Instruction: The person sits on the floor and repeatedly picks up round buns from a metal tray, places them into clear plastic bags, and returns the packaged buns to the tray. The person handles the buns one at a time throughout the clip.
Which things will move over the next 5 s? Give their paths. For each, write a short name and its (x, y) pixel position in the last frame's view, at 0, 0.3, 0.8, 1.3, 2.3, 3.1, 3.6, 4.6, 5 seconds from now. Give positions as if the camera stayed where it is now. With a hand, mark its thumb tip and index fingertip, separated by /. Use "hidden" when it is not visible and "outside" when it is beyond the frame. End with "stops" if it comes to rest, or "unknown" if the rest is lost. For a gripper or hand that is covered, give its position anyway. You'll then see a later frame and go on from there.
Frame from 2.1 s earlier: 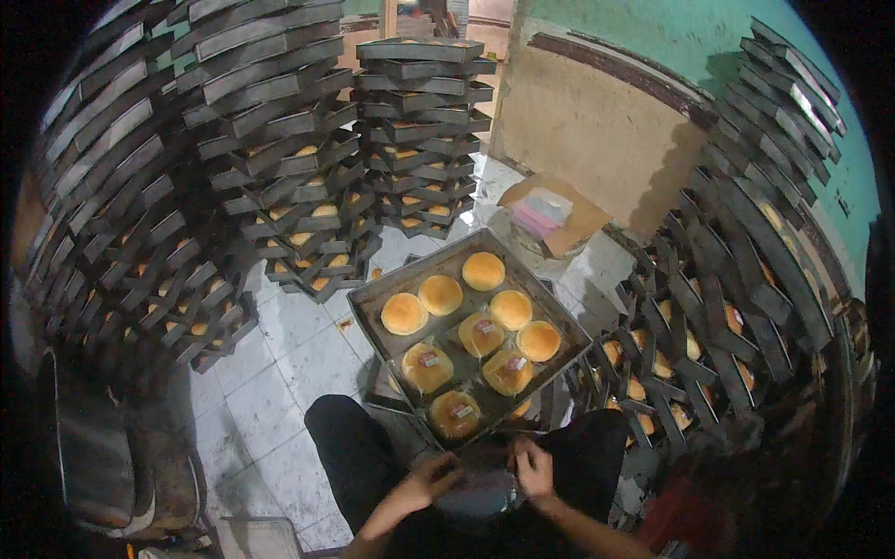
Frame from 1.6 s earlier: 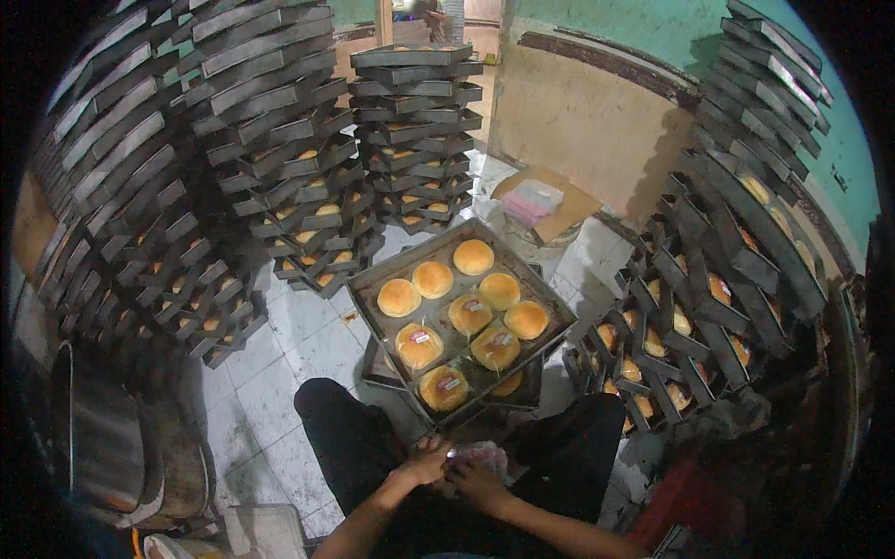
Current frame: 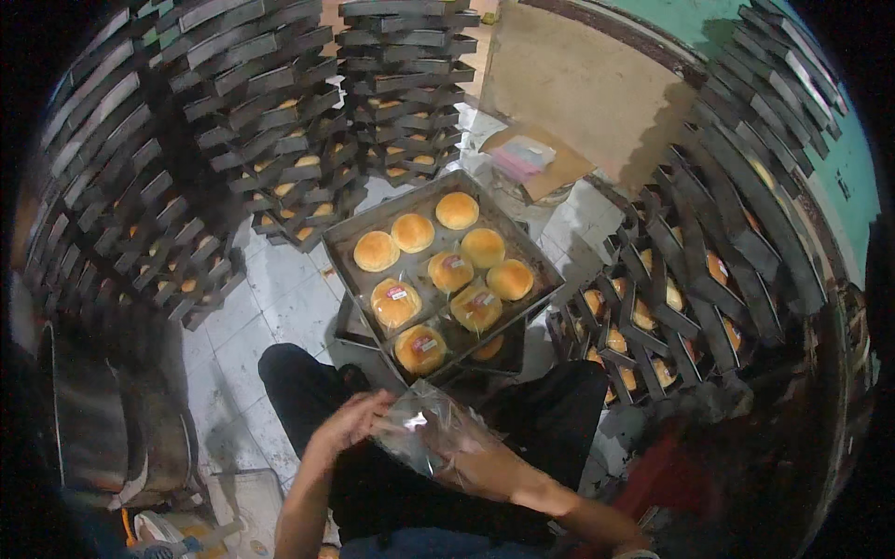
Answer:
round golden bun: (413, 232) (413, 232) (413, 232) (431, 241) (484, 344) (485, 379) (388, 308) (366, 357) (315, 427)
clear plastic bag with label: (427, 430) (407, 393) (359, 295) (379, 289) (422, 331) (487, 383) (392, 322) (366, 368) (309, 424)
left hand: (389, 394)/(407, 401) (370, 370)/(393, 359) (344, 282)/(350, 273) (358, 277)/(364, 276) (396, 299)/(415, 296) (462, 356)/(475, 334) (347, 312)/(393, 286) (314, 346)/(365, 326) (260, 413)/(271, 396)
right hand: (439, 465)/(413, 439) (414, 421)/(407, 394) (431, 239)/(432, 228) (410, 224)/(428, 215) (506, 377)/(515, 306) (479, 420)/(498, 374) (420, 452)/(418, 413) (447, 406)/(434, 381) (336, 421)/(335, 414)

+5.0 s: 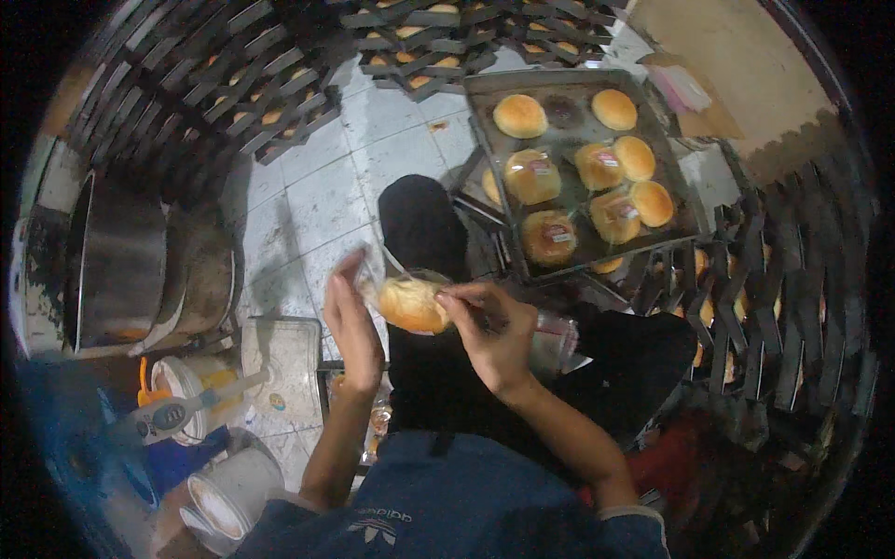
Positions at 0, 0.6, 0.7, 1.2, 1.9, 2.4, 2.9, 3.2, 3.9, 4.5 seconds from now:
round golden bun: (414, 305) (405, 281) (387, 231) (416, 315) (596, 116) (580, 113) stops
clear plastic bag with label: (410, 300) (404, 278) (388, 234) (417, 318) (595, 117) (580, 112) stops
left hand: (344, 273)/(361, 253) (360, 248)/(362, 255) (342, 263)/(344, 267) (372, 315)/(383, 330) (516, 195)/(519, 185) (560, 208)/(561, 197) (519, 314)/(522, 305) (518, 311)/(521, 301) (494, 299)/(528, 309) (512, 273)/(516, 295)
right hand: (446, 304)/(447, 295) (427, 236)/(432, 228) (432, 259)/(440, 250) (467, 304)/(479, 278) (590, 104)/(624, 109) (596, 158)/(595, 137) (513, 355)/(513, 331) (511, 349)/(511, 323) (582, 396)/(571, 353) (600, 356)/(574, 333)

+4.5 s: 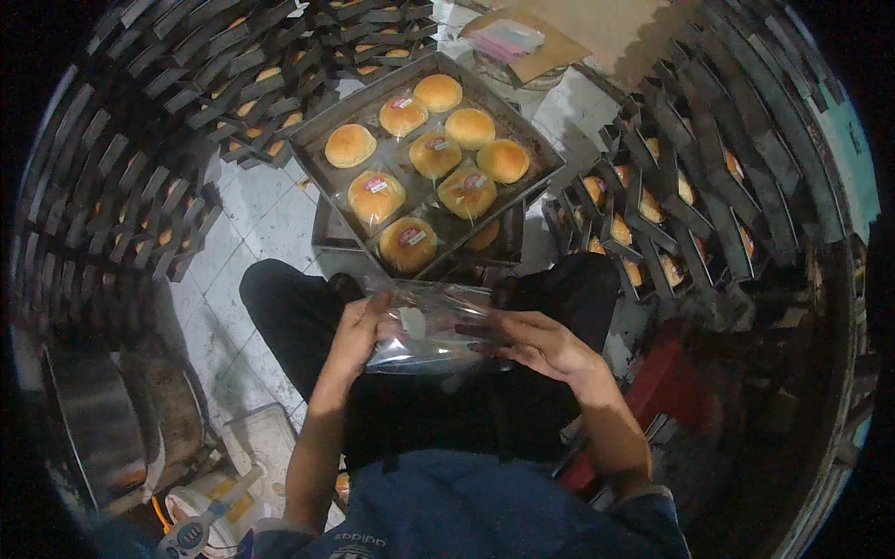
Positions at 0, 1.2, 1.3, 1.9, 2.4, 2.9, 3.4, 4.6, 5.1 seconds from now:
round golden bun: (350, 145) (350, 145) (350, 145) (376, 156) (413, 151) (466, 265) (412, 266) (291, 285) (293, 365)
clear plastic bag with label: (431, 328) (322, 231) (325, 231) (316, 231) (360, 226) (402, 246) (413, 269) (297, 299) (286, 366)
left hand: (383, 293)/(401, 309) (281, 219)/(302, 207) (285, 216)/(301, 204) (280, 219)/(292, 209) (319, 201)/(350, 184) (351, 202)/(386, 198) (372, 271)/(399, 240) (246, 286)/(280, 249) (228, 366)/(238, 348)
right hand: (486, 332)/(458, 321) (412, 174)/(400, 164) (379, 150)/(374, 137) (375, 155)/(360, 130) (430, 154)/(434, 107) (485, 289)/(498, 211) (428, 324)/(405, 281) (442, 377)/(425, 350) (299, 364)/(298, 345)

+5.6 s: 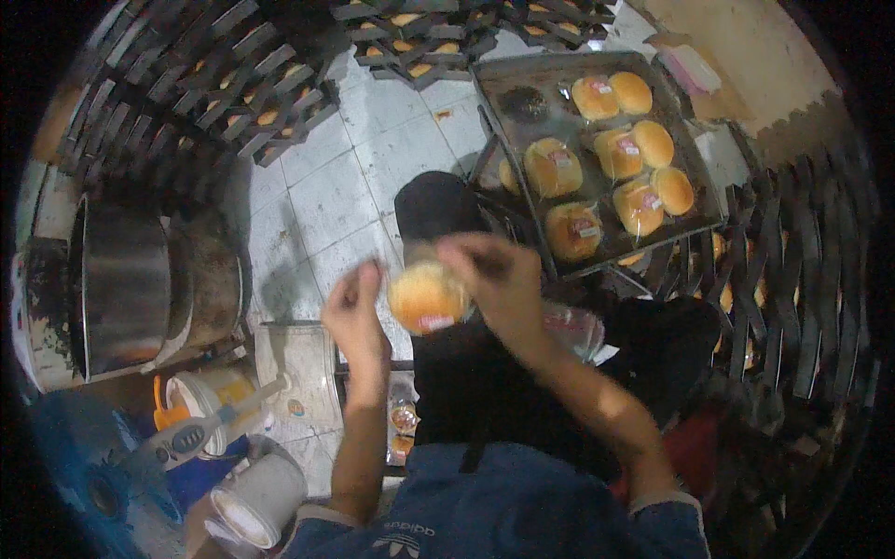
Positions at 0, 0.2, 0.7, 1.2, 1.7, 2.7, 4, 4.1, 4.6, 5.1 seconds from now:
round golden bun: (428, 296) (414, 293) (437, 323) (458, 281) (526, 106) stops
clear plastic bag with label: (428, 291) (415, 288) (441, 325) (458, 281) (528, 106) stops
clear plastic bag with label: hidden hidden hidden hidden hidden (556, 325) (607, 322) (605, 300) (554, 176) (555, 179)
left hand: (360, 259)/(367, 253) (367, 316)/(373, 327) (397, 322)/(408, 336) (410, 277)/(427, 276) (548, 163)/(544, 150) (531, 312)/(534, 303) (583, 277)/(598, 260) (568, 235)/(576, 235) (524, 136)/(551, 139) (527, 138)/(556, 148)
right hand: (443, 249)/(441, 241) (473, 315)/(483, 296) (495, 310)/(500, 282) (490, 305)/(475, 242) (542, 88)/(566, 78) (528, 350)/(535, 316) (595, 342)/(596, 296) (608, 330)/(604, 280) (636, 135)/(642, 124) (665, 175)/(659, 151)

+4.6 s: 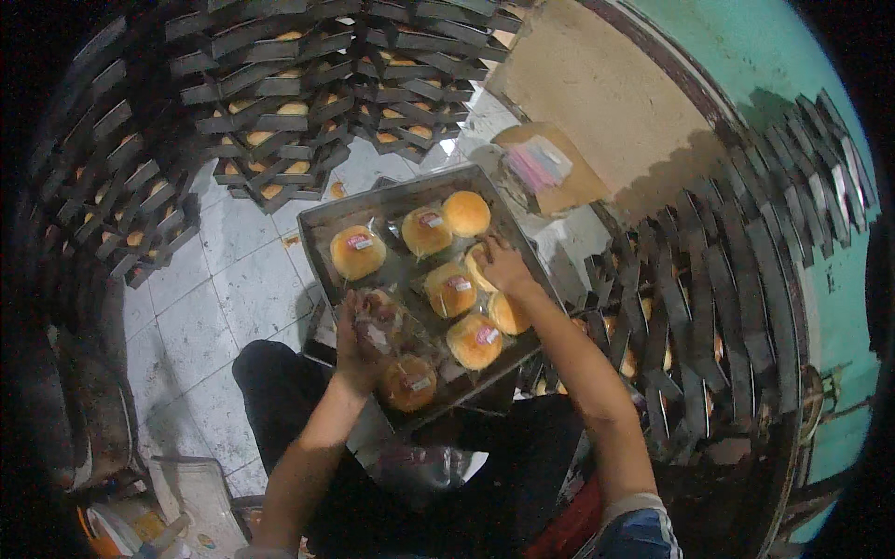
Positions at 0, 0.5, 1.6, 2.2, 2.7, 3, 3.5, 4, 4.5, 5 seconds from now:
round golden bun: (485, 267) (497, 276) (510, 462) (401, 396) (373, 399) (361, 409) (310, 453) (288, 480) (296, 459) (267, 481)
clear plastic bag with label: (383, 331) (385, 335) (454, 415) (409, 403) (377, 416) (364, 423) (314, 464) (287, 477) (298, 458) (267, 480)
left hand: (350, 295)/(377, 292) (354, 295)/(383, 301) (439, 380)/(465, 372) (406, 442)/(438, 399) (311, 446)/(377, 377) (298, 416)/(352, 364) (244, 433)/(299, 407) (248, 475)/(247, 465) (259, 479)/(267, 482) (238, 476)/(252, 469)
right hand: (475, 253)/(483, 238) (506, 291)/(501, 264) (508, 492)/(567, 436) (433, 505)/(430, 484) (399, 518)/(397, 498) (388, 547)/(382, 531) (384, 510)/(368, 506) (309, 493)/(305, 479) (331, 471)/(337, 468) (309, 493)/(275, 487)

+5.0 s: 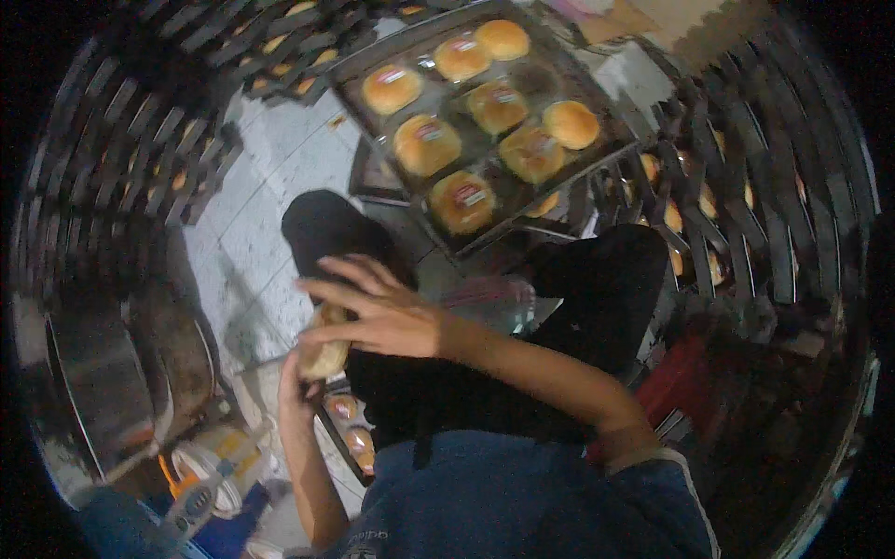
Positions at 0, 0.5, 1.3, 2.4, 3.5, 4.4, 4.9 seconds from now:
round golden bun: (324, 345) (559, 67) (543, 80) stops
round golden bun: (571, 124) (571, 124) (571, 124) (571, 124) (571, 124) (577, 126) (576, 272)
clear plastic bag with label: (324, 345) (559, 67) (542, 79) stops
clear plastic bag with label: hidden hidden (493, 303) (515, 315) (476, 219) (448, 210) (485, 214)
left hand: (296, 347)/(312, 339) (495, 165)/(485, 130) (467, 309)/(463, 293) (467, 284)/(473, 293) (409, 151)/(425, 153) (405, 143)/(429, 145) (444, 161)/(461, 163)
right hand: (358, 342)/(315, 334) (537, 82)/(579, 63) (490, 331)/(486, 311) (539, 355)/(512, 319) (573, 212)/(549, 196) (580, 143)/(578, 101) (601, 295)/(608, 212)

